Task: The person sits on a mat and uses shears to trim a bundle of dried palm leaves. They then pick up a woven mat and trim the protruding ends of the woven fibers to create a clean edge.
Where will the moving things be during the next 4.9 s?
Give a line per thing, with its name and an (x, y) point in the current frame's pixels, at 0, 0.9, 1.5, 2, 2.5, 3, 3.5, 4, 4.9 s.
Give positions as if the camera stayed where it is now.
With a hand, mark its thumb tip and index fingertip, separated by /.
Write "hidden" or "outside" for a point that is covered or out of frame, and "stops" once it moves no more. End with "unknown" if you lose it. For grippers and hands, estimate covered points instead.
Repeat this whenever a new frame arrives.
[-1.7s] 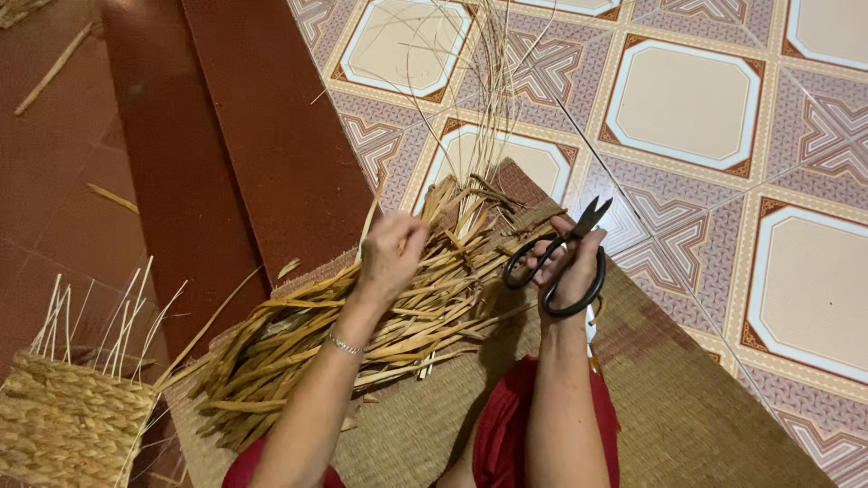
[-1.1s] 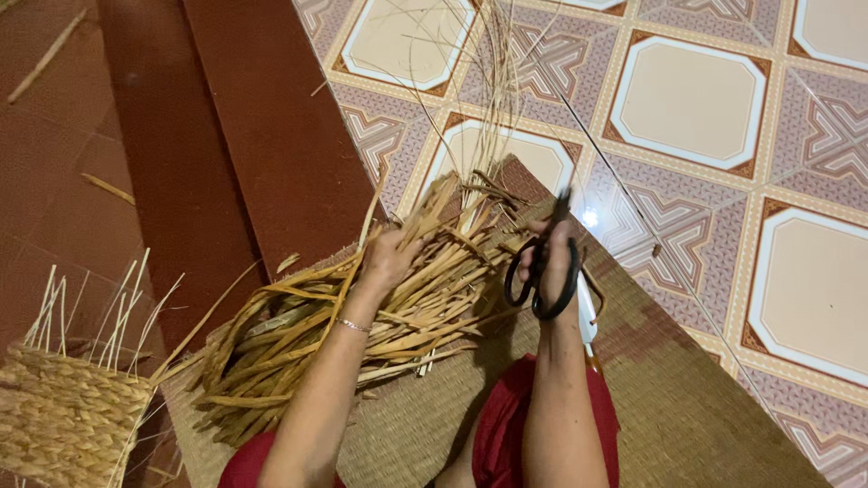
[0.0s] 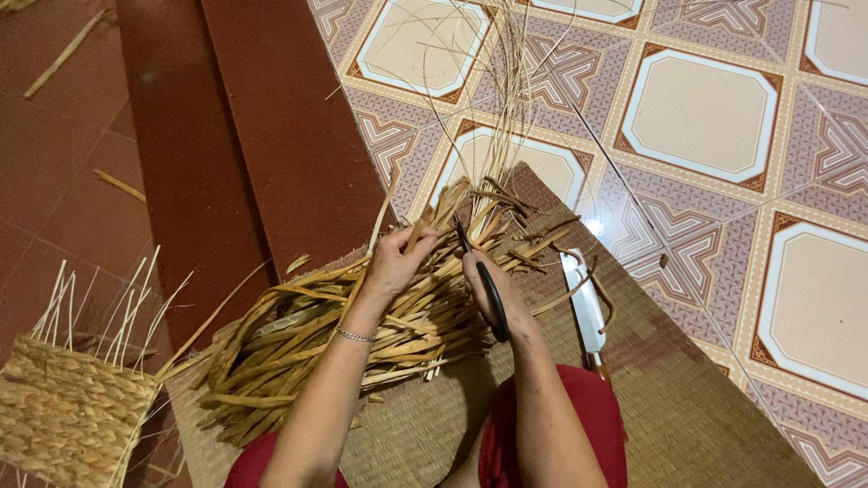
black shears: (483, 281) (561, 258) (506, 270) (510, 267) (507, 274) (489, 279) (483, 282) (561, 263) (563, 269)
bundle of dried palm leaves: (355, 319) (355, 314) (350, 314) (347, 316) (346, 324) (344, 324) (344, 326) (349, 320) (336, 287)
left hand: (432, 244)/(434, 239) (435, 268)/(416, 212) (383, 238)/(378, 228) (385, 244)/(368, 189) (402, 226)/(420, 225) (444, 222)/(444, 228) (447, 221)/(450, 227) (448, 231)/(449, 208) (374, 260)/(375, 245)
right hand: (470, 256)/(470, 275) (592, 230)/(541, 233) (502, 242)/(481, 255) (515, 234)/(485, 247) (507, 243)/(481, 255) (477, 256)/(462, 259) (475, 257)/(462, 267) (601, 238)/(550, 229) (600, 240)/(553, 237)

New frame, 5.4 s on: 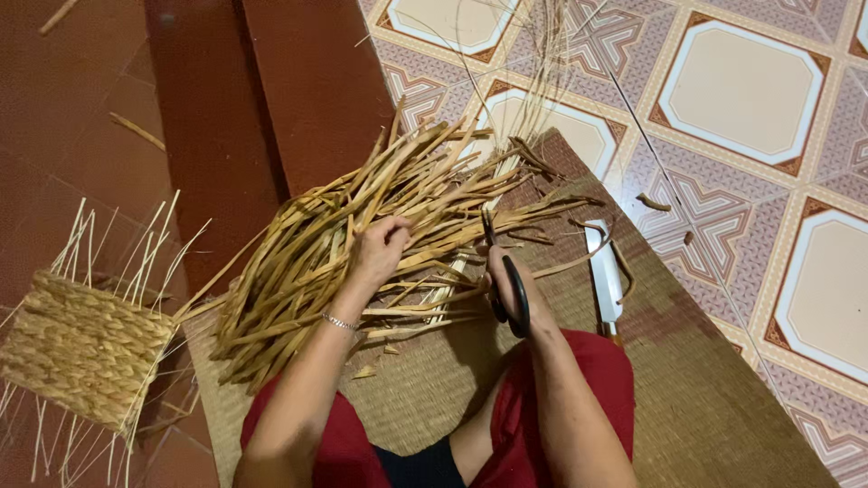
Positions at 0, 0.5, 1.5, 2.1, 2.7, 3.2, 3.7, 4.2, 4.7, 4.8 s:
black shears: (503, 275) (494, 272) (485, 284) (540, 255) (570, 252) (526, 259) (484, 277) (483, 275) (561, 258) (599, 258)
left hand: (403, 235)/(410, 231) (412, 246)/(417, 239) (436, 230)/(439, 230) (433, 231)/(439, 220) (425, 228)/(426, 236) (441, 215)/(441, 223) (474, 196)/(471, 190) (473, 178)/(472, 180) (477, 223)/(474, 212) (496, 240)/(483, 215)
right hand: (496, 249)/(479, 254) (482, 248)/(471, 260) (468, 264)/(464, 267) (565, 222)/(518, 233) (597, 221)/(553, 225) (521, 231)/(503, 241) (460, 258)/(467, 245) (460, 256)/(469, 269) (556, 227)/(546, 231) (620, 230)/(587, 232)

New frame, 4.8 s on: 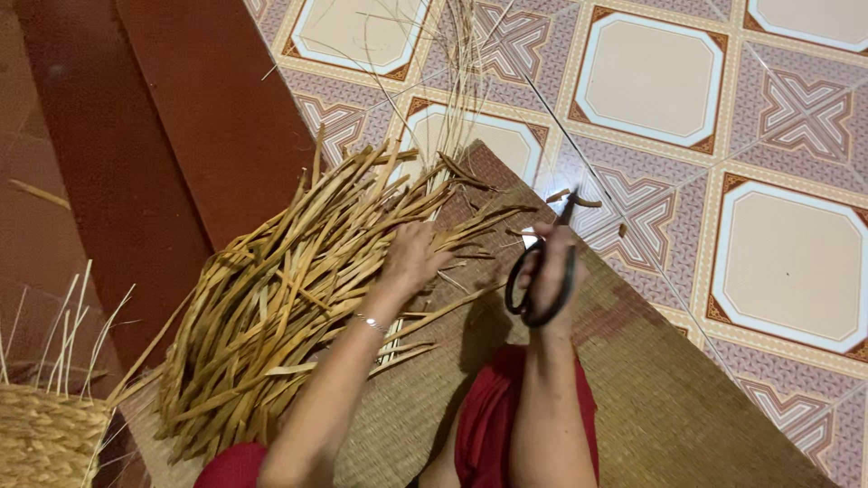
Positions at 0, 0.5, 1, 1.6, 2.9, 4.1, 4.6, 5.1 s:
black shears: (547, 260) (522, 255) (443, 289) (447, 290) (484, 272) (498, 264) (532, 249) (506, 259)
bundle of dried palm leaves: (298, 296) (297, 301) (289, 312) (282, 312) (293, 307) stops
left hand: (450, 253)/(433, 228) (425, 246)/(420, 239) (395, 257)/(397, 251) (388, 254)/(387, 251) (404, 276)/(406, 276) (417, 266)/(418, 249) (436, 294)/(428, 272) (396, 248)/(390, 231)
right hand: (560, 231)/(532, 235) (535, 227)/(503, 226) (421, 278)/(430, 246) (424, 272)/(417, 261) (472, 249)/(454, 239) (504, 237)/(474, 239) (544, 222)/(514, 220) (507, 230)/(487, 231)

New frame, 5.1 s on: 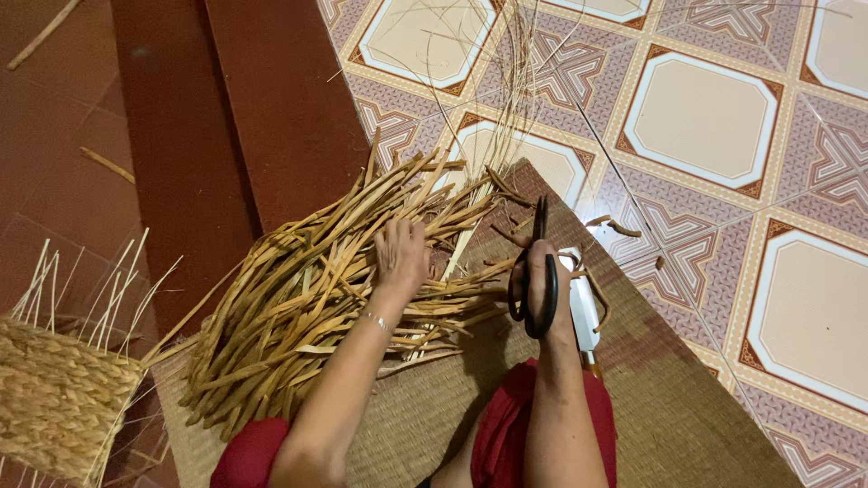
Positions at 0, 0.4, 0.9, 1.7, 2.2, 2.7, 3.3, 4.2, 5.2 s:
black shears: (536, 271) (510, 272) (464, 297) (498, 275) (485, 277) (488, 274) (491, 276) (489, 279) (491, 286)
left hand: (424, 250)/(420, 233) (413, 242)/(408, 237) (405, 268)/(399, 249) (393, 265)/(399, 257) (388, 267)/(393, 265) (394, 270)/(400, 269) stops
right hand: (541, 242)/(518, 241) (503, 248)/(487, 250) (446, 278)/(441, 265) (500, 250)/(475, 257) (483, 249)/(458, 249) (488, 246)/(463, 253) (492, 247)/(476, 270) (489, 253)/(470, 265) (484, 263)/(480, 292)

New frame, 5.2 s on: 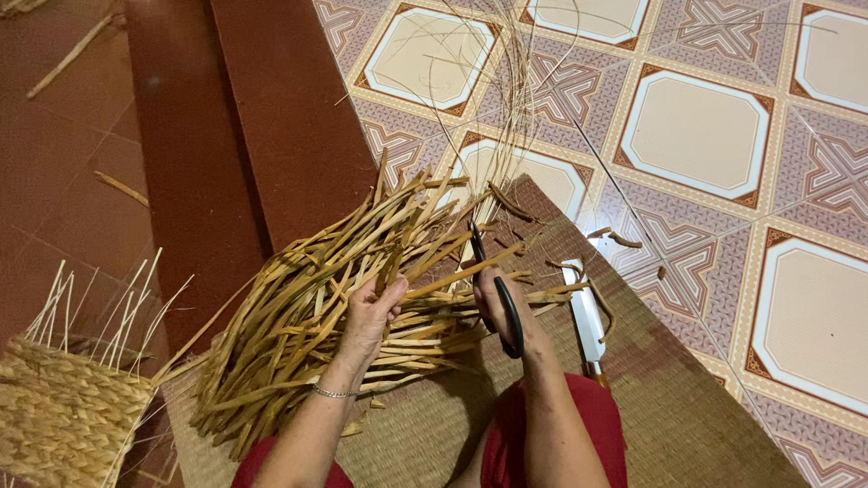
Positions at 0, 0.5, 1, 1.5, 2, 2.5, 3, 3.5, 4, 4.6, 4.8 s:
left hand: (402, 284)/(405, 285) (407, 280)/(410, 279) (471, 245)/(467, 230) (459, 241)/(460, 235) (456, 244)/(457, 242) (480, 267)/(475, 262) (457, 239)/(456, 249) (452, 240)/(456, 240) (449, 237)/(445, 248) (447, 236)/(446, 248) (455, 241)/(452, 251)
right hand: (488, 271)/(484, 300) (485, 271)/(474, 279) (490, 271)/(477, 261) (487, 272)/(471, 281) (489, 269)/(468, 282) (513, 258)/(482, 264) (500, 261)/(474, 262) (488, 267)/(475, 272) (484, 269)/(464, 270) (476, 275)/(465, 288) (486, 268)/(474, 279)

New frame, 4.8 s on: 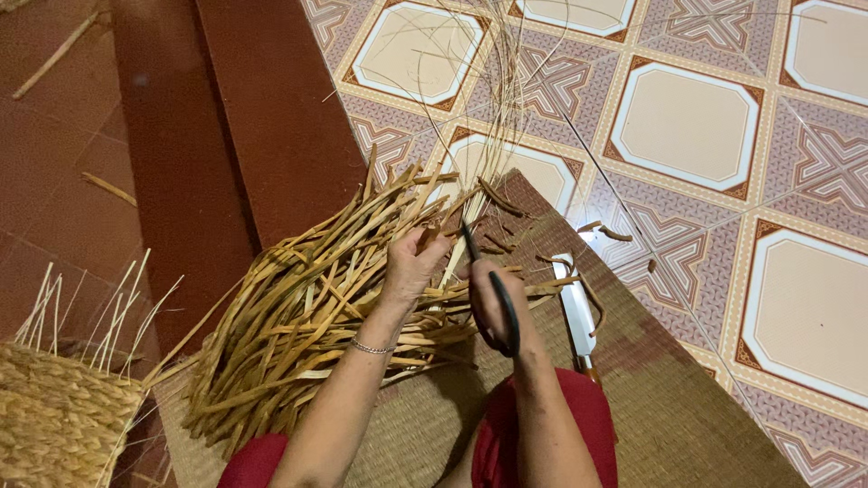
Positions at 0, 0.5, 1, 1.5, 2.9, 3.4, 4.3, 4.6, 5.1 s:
black shears: (488, 294) (544, 274) (531, 281) (485, 296) (527, 274) (474, 308) (443, 304) (444, 299) (462, 291)
left hand: (449, 238)/(446, 248) (416, 254)/(421, 259) (429, 242)/(434, 233) (443, 248)/(443, 251) (407, 258)/(409, 247) (380, 256)/(369, 243) (382, 275)/(376, 267) (383, 276)/(378, 275) (383, 280)/(379, 280)
right hand: (480, 265)/(467, 277) (567, 242)/(525, 246) (547, 248)/(511, 256) (468, 275)/(475, 276) (542, 241)/(508, 244) (451, 286)/(466, 302) (423, 287)/(423, 273) (427, 280)/(432, 265) (447, 274)/(446, 268)

